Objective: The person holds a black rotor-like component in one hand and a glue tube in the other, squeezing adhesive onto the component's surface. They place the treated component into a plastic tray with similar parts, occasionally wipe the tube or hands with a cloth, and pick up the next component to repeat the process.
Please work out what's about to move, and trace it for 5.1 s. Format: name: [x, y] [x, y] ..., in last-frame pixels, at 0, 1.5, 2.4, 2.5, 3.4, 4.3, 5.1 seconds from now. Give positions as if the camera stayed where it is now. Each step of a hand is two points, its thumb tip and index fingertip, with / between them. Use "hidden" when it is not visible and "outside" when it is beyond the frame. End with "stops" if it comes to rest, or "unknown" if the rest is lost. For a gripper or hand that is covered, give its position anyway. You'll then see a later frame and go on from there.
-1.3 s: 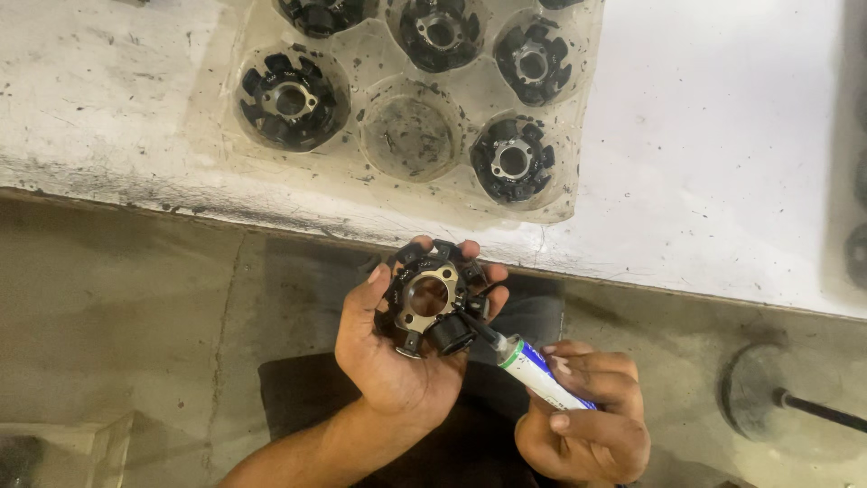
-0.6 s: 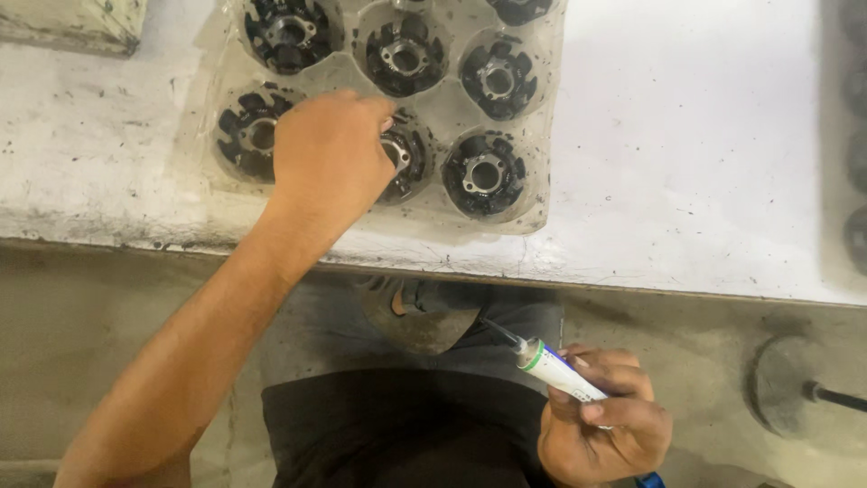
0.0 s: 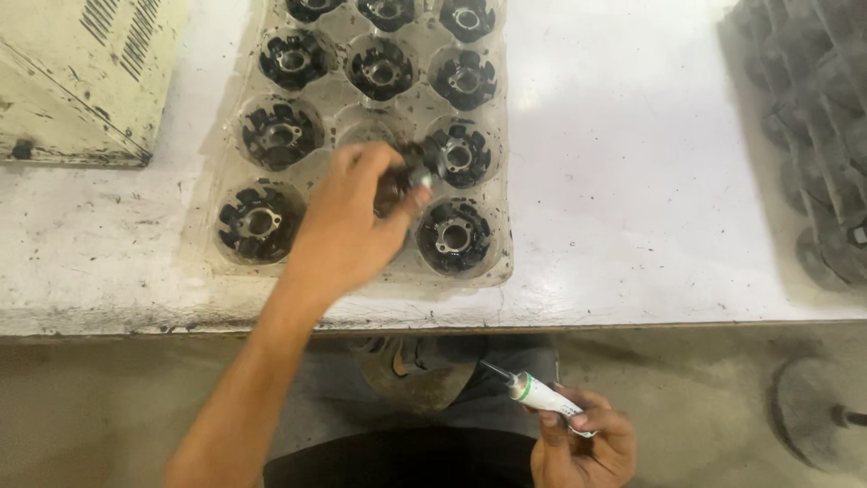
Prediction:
white and blue glue tube: [545, 397] [507, 386] [515, 375] [520, 372] [529, 386] [606, 399] [600, 379]
black rotor-like component: [406, 171] [431, 319] [427, 321] [425, 320] [444, 338] [395, 146] [389, 151]
left hand: [417, 201]/[395, 188] [410, 313]/[434, 292] [386, 299]/[415, 279] [378, 298]/[408, 271] [396, 304]/[434, 287] [402, 126]/[409, 118] [525, 271]/[472, 248]
right hand: [549, 410]/[576, 420] [517, 392]/[530, 406] [515, 373]/[541, 392] [518, 367]/[549, 389] [526, 377]/[553, 404] [610, 407]/[643, 424] [610, 387]/[629, 397]

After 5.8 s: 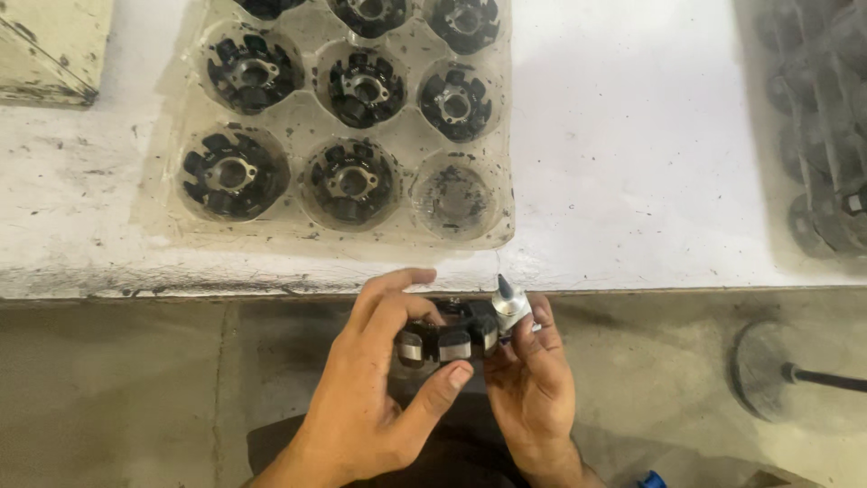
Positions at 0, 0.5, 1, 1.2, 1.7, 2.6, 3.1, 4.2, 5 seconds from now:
white and blue glue tube: [512, 312] [490, 374] [486, 418] [489, 419] [484, 412] [467, 325] [476, 396] [509, 392] [595, 357]
black rotor-like component: [450, 335] [383, 327] [410, 359] [413, 350] [409, 328] [388, 316] [393, 330] [389, 302] [451, 198]
left hand: [459, 370]/[435, 314] [300, 349]/[352, 277] [362, 404]/[389, 339] [365, 383]/[398, 324] [334, 364]/[367, 314] [301, 303]/[342, 260] [297, 321]/[346, 273] [306, 284]/[364, 252] [514, 125]/[472, 111]
right hand: [530, 322]/[520, 297] [491, 383]/[533, 396] [487, 419]/[514, 449] [494, 415]/[518, 453] [488, 406]/[513, 445] [486, 340]/[504, 335] [472, 384]/[499, 418] [508, 387]/[544, 414] [604, 368]/[628, 386]

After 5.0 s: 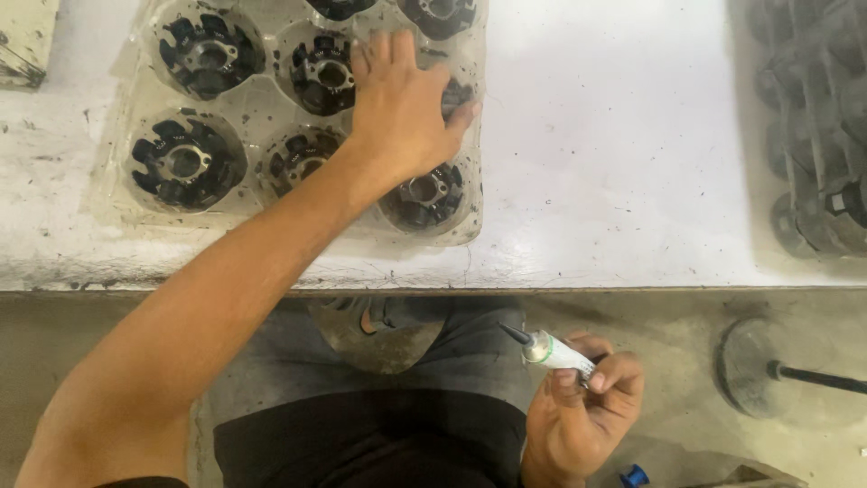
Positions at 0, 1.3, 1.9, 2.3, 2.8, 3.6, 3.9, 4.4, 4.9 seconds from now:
white and blue glue tube: [558, 355] [431, 426] [432, 427] [434, 422] [433, 408] [446, 401] [516, 389] [512, 355] [520, 175]
black rotor-like component: [444, 92] [288, 364] [303, 356] [312, 342] [333, 345] [347, 332] [347, 195] [428, 94] [409, 125]
left hand: [477, 109]/[435, 94] [240, 396]/[285, 337] [269, 370]/[305, 331] [255, 354]/[297, 319] [254, 331]/[304, 286] [273, 305]/[330, 282] [280, 167]/[332, 160] [425, 44]/[434, 40] [135, 96]/[109, 73]
right hand: [566, 367]/[591, 385] [434, 426]/[455, 460] [444, 427]/[451, 460] [448, 425]/[453, 452] [429, 403]/[458, 440] [445, 394]/[467, 432] [509, 390]/[548, 421] [509, 360]/[540, 383] [529, 185]/[541, 189]

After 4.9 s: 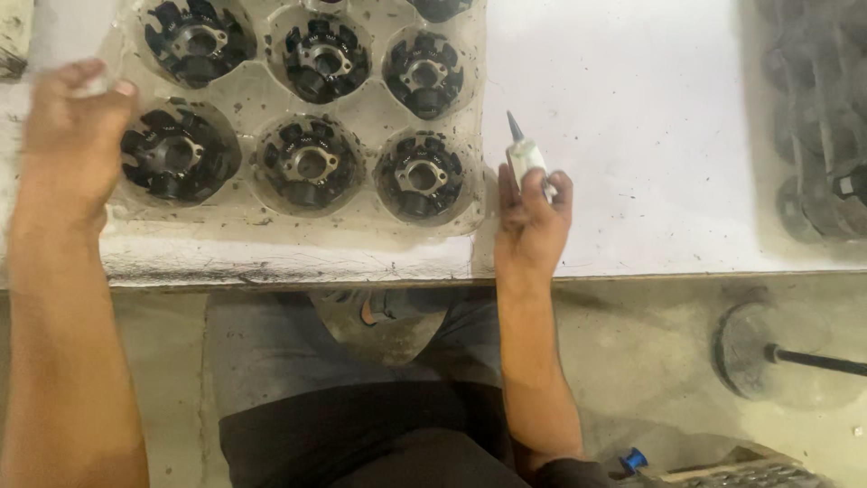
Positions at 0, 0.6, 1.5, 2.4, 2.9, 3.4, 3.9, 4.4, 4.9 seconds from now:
white and blue glue tube: [526, 163] [483, 176] [521, 287] [415, 423] [418, 426] [422, 426] [427, 429] [435, 422] [436, 418]
clear plastic parts tray: [301, 108] [267, 120] [242, 174] stops
black rotor-like component: hidden outside hidden [170, 396] [208, 401] [221, 383] [253, 361] [293, 350] [305, 343]
left hand: [117, 82]/[89, 56] [15, 157]/[51, 163] unknown
right hand: [536, 173]/[547, 177] [488, 180]/[503, 176] [547, 309]/[548, 294] [410, 422]/[461, 448] [428, 424]/[443, 464] [427, 411]/[446, 462] [435, 412]/[457, 457] [433, 401]/[469, 449] [428, 402]/[463, 442]

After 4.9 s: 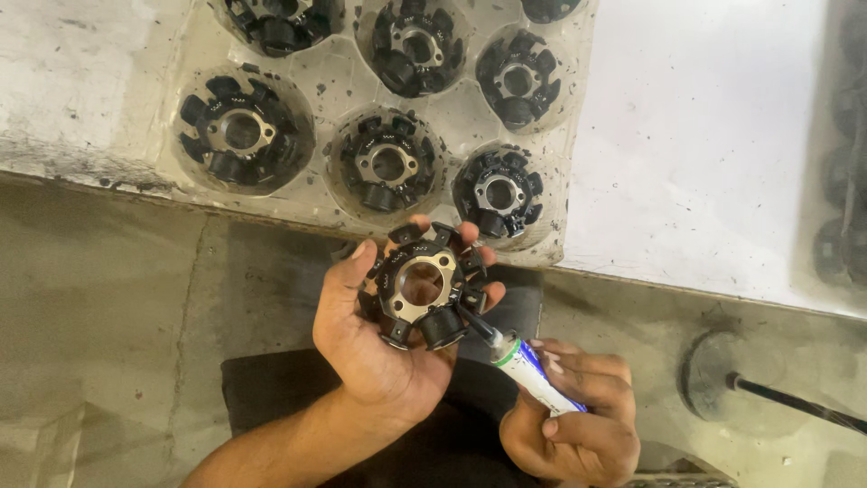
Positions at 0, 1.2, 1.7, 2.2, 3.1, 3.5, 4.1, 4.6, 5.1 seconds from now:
white and blue glue tube: [535, 378] [554, 291] [525, 296] [557, 307] [524, 378] [530, 415] [528, 401] [506, 370] [495, 354]
black rotor-like component: [423, 285] hidden outside stops
black rotor-like component: hidden hidden hidden outside [374, 274] [403, 377] [436, 347] [431, 303] [433, 272]
right hand: [525, 363]/[566, 405] [543, 291]/[582, 316] [513, 300]/[554, 316] [555, 305]/[588, 325] [524, 391]/[566, 399] [520, 414]/[560, 442] [523, 414]/[564, 432] [525, 395]/[545, 398] [500, 372]/[539, 382]

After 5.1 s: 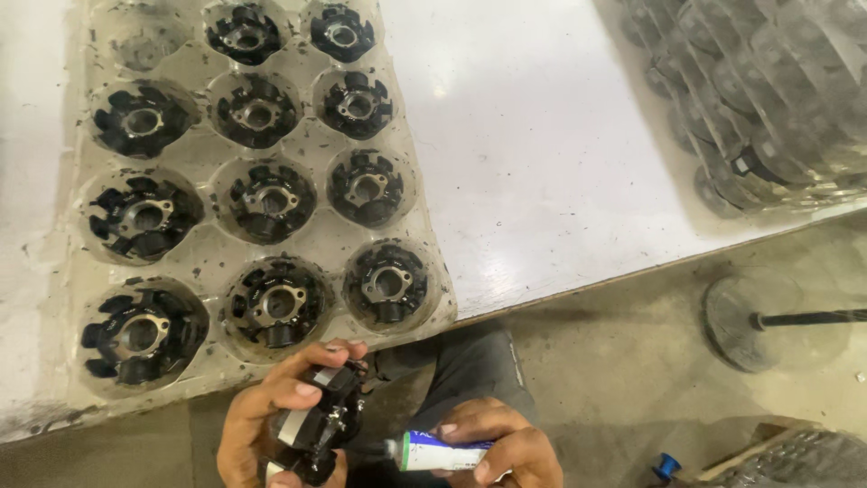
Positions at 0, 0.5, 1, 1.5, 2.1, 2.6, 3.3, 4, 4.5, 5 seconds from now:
white and blue glue tube: [439, 453] [453, 448] [474, 462] [475, 468] [481, 466] [507, 469] [494, 468] [553, 451] [541, 344] [525, 326]
black rotor-like component: [318, 420] [312, 438] [318, 453] [340, 446] [334, 440] [333, 431] [356, 425] [301, 361] hidden hidden
left hand: [273, 461]/[308, 389] [298, 464]/[324, 390] outside/[334, 408] [351, 459]/[362, 392] [339, 452]/[353, 393] [265, 445]/[309, 366] [292, 419]/[341, 367] [203, 343]/[284, 298] [180, 41]/[177, 58] unknown
right hand: [452, 469]/[486, 464] [475, 465]/[491, 452] [465, 475]/[511, 486] [473, 463]/outside [472, 456]/outside [495, 447]/[529, 476] [483, 461]/outside [547, 448]/[571, 437] [538, 347]/[573, 356] [524, 329]/[556, 337]

